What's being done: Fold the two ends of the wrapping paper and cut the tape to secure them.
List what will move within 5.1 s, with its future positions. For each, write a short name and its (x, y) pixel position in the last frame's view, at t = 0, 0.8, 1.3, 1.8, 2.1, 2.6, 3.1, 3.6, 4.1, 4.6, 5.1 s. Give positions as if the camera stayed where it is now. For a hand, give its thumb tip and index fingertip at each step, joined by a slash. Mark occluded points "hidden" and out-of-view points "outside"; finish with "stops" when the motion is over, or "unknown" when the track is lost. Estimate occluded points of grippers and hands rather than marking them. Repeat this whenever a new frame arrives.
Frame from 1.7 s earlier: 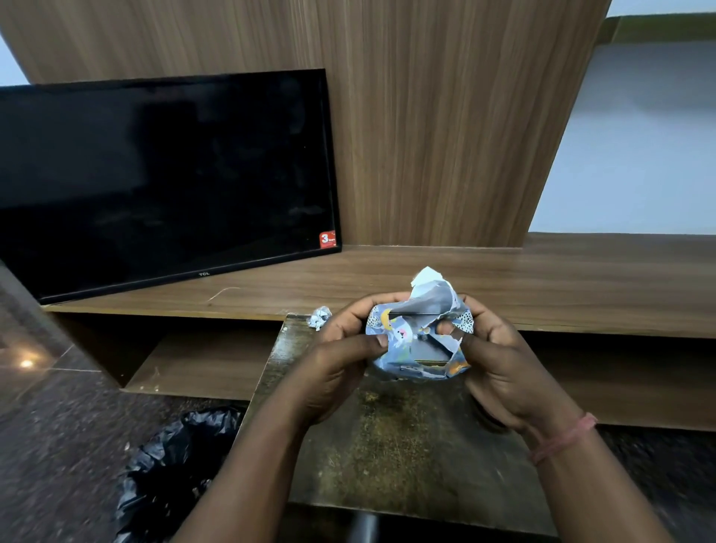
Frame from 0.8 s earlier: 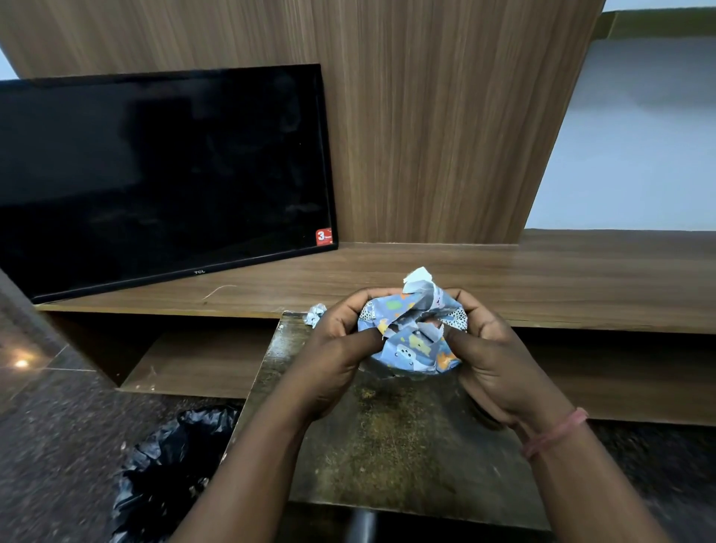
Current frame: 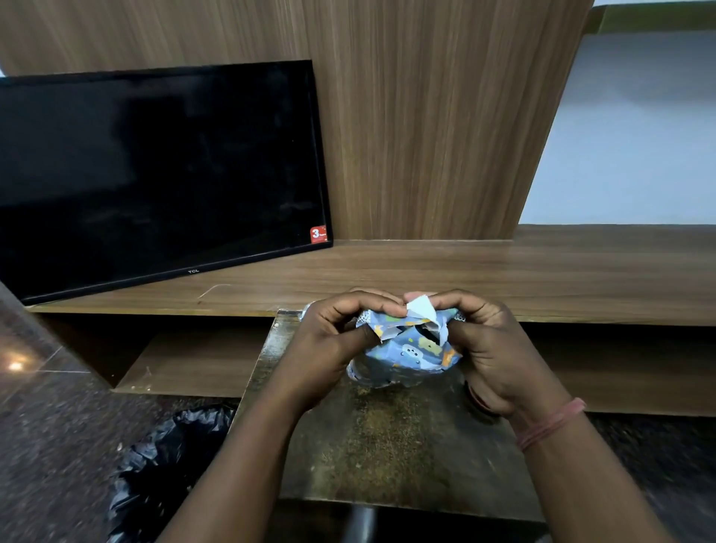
box wrapped in blue animal-print paper: (405, 345) (398, 356) (389, 349) (392, 342) (403, 348) (414, 353) (410, 347) (409, 338) (403, 338) (405, 352) (413, 351)
left hand: (383, 331)/(400, 314) (392, 322)/(401, 307) (357, 315)/(374, 291) (374, 310)/(383, 285) (394, 300)/(391, 285) (418, 331)/(410, 282) (396, 317)/(399, 274) (380, 314)/(387, 266) (385, 302)/(382, 267) (393, 308)/(395, 282) (413, 312)/(415, 286)
right hand: (432, 336)/(417, 310) (407, 333)/(399, 311) (390, 328)/(395, 304) (389, 324)/(410, 322) (388, 308)/(425, 325) (402, 298)/(428, 313) (425, 298)/(417, 312) (424, 284)/(423, 306) (411, 295)/(439, 280) (413, 310)/(422, 301) (424, 308)/(426, 296)

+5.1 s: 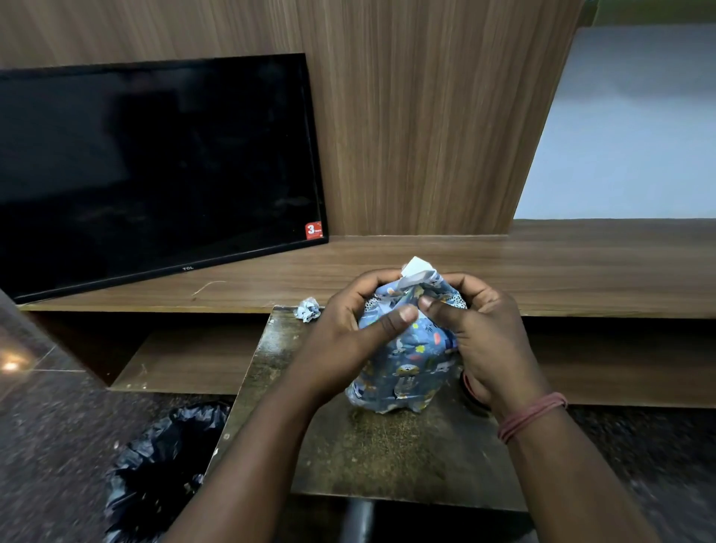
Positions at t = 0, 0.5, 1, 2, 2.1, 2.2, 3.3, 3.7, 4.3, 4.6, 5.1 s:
box wrapped in blue animal-print paper: (407, 345) (402, 355) (402, 346) (399, 345) (398, 347) (400, 346) (409, 343) (407, 345) (401, 349) (401, 355) (413, 396)
left hand: (407, 305)/(409, 280) (399, 313)/(400, 304) (384, 315)/(396, 315) (383, 313)/(384, 284) (380, 310)/(383, 285) (372, 307)/(381, 279) (374, 305)/(398, 313) (388, 293)/(390, 312) (386, 325)/(394, 283) (399, 328)/(396, 293) (387, 314)/(381, 313)
right hand: (419, 302)/(420, 290) (420, 320)/(412, 304) (449, 300)/(412, 316) (397, 312)/(427, 262) (399, 310)/(420, 276) (405, 311)/(419, 274) (436, 308)/(440, 279) (418, 310)/(431, 284) (421, 330)/(425, 269) (434, 307)/(436, 267) (413, 317)/(406, 298)

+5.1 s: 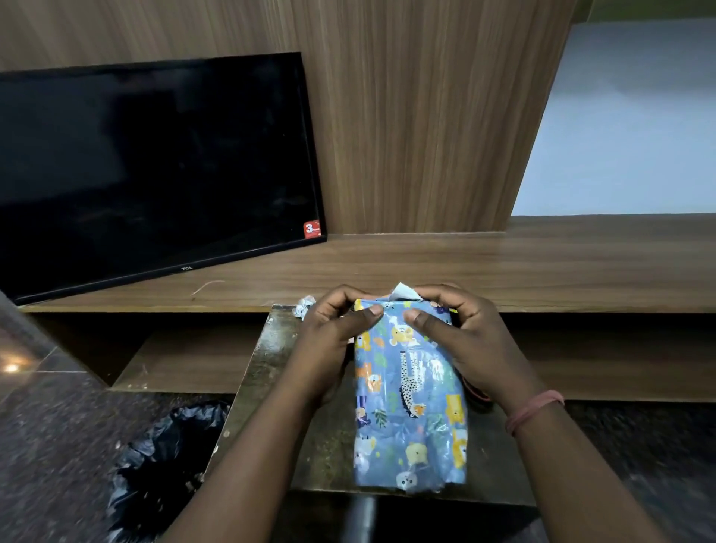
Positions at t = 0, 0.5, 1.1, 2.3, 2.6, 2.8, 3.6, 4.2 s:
box wrapped in blue animal-print paper: (409, 392) (415, 399) (402, 396) (405, 394) (414, 397) (405, 398) (398, 366) (397, 368)
left hand: (383, 311)/(378, 309) (376, 322)/(399, 315) (397, 310)/(387, 287) (378, 311)/(390, 307) (399, 326)/(396, 312) (394, 330)/(393, 317) (386, 316)/(386, 294) (387, 314)/(391, 308)
right hand: (409, 314)/(403, 295) (415, 322)/(398, 323) (412, 303)/(423, 305) (415, 316)/(405, 301) (411, 323)/(415, 297) (413, 328)/(412, 310) (438, 310)/(425, 290) (437, 310)/(420, 300)

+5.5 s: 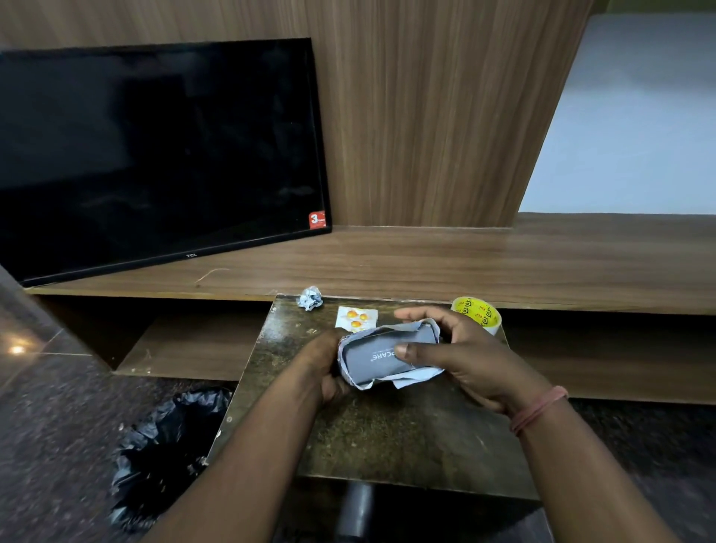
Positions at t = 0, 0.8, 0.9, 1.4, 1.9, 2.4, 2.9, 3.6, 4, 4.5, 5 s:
box wrapped in blue animal-print paper: (389, 354) (381, 349) (385, 352) (381, 344) (393, 367) (408, 379) (410, 364) (395, 376) (399, 356) (400, 350) (398, 343)
left hand: (353, 341)/(364, 343) (352, 314)/(362, 324) (357, 317)/(366, 326) (357, 313)/(361, 312) (379, 305)/(377, 289) (398, 319)/(394, 283) (396, 324)/(398, 297) (387, 318)/(380, 297) (382, 321)/(368, 288) (386, 314)/(382, 290) (386, 318)/(375, 302)
right hand: (399, 358)/(394, 317) (390, 352)/(393, 320) (385, 360)/(383, 322) (382, 358)/(382, 320) (435, 299)/(431, 273) (421, 311)/(421, 301) (418, 317)/(423, 292) (415, 321)/(429, 284) (409, 329)/(419, 305) (416, 327)/(414, 304) (418, 329)/(414, 315)

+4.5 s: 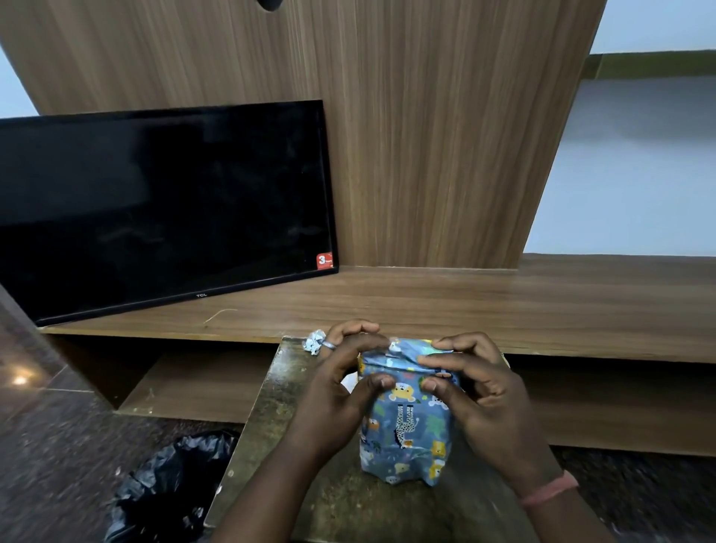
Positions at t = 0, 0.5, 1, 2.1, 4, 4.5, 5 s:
box wrapped in blue animal-print paper: (406, 409) (404, 401) (395, 376) (405, 366) (408, 421) (407, 417) (407, 415)
left hand: (392, 370)/(388, 346) (393, 374)/(381, 358) (357, 337)/(375, 333) (365, 327)/(381, 327) (375, 428)/(374, 438) (375, 421)/(379, 429) (382, 412)/(384, 417)
right hand: (422, 383)/(420, 362) (424, 384)/(420, 372) (431, 379)/(405, 384) (425, 355)/(444, 352) (428, 398)/(411, 409) (419, 409)/(407, 390) (417, 405)/(420, 377)

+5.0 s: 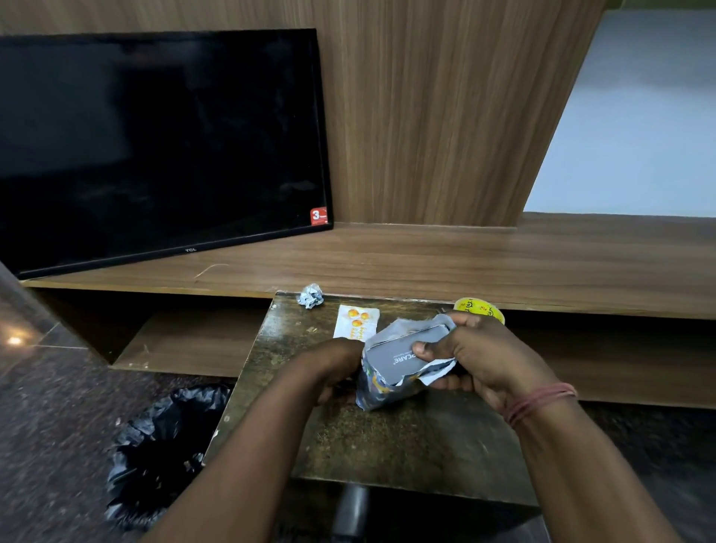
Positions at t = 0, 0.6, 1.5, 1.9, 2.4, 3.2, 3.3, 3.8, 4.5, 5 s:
box wrapped in blue animal-print paper: (403, 363) (399, 358) (400, 341) (398, 342) (395, 340) (399, 343) (400, 343) (395, 342) stops
left hand: (377, 361)/(379, 366) (367, 355)/(377, 362) (415, 347)/(367, 300) (405, 345)/(364, 297) (403, 338)/(352, 315) (392, 339)/(377, 337) (390, 338)/(379, 343) (385, 318)/(371, 337) (383, 313)/(367, 315) (383, 327)/(384, 311)
right hand: (414, 352)/(417, 326) (411, 340)/(416, 331) (411, 339)/(410, 318) (413, 339)/(420, 315) (420, 337)/(423, 323) (422, 335)/(423, 329) (423, 333)/(427, 332) (420, 320)/(426, 327) (420, 318)/(425, 281) (416, 325)/(416, 313)

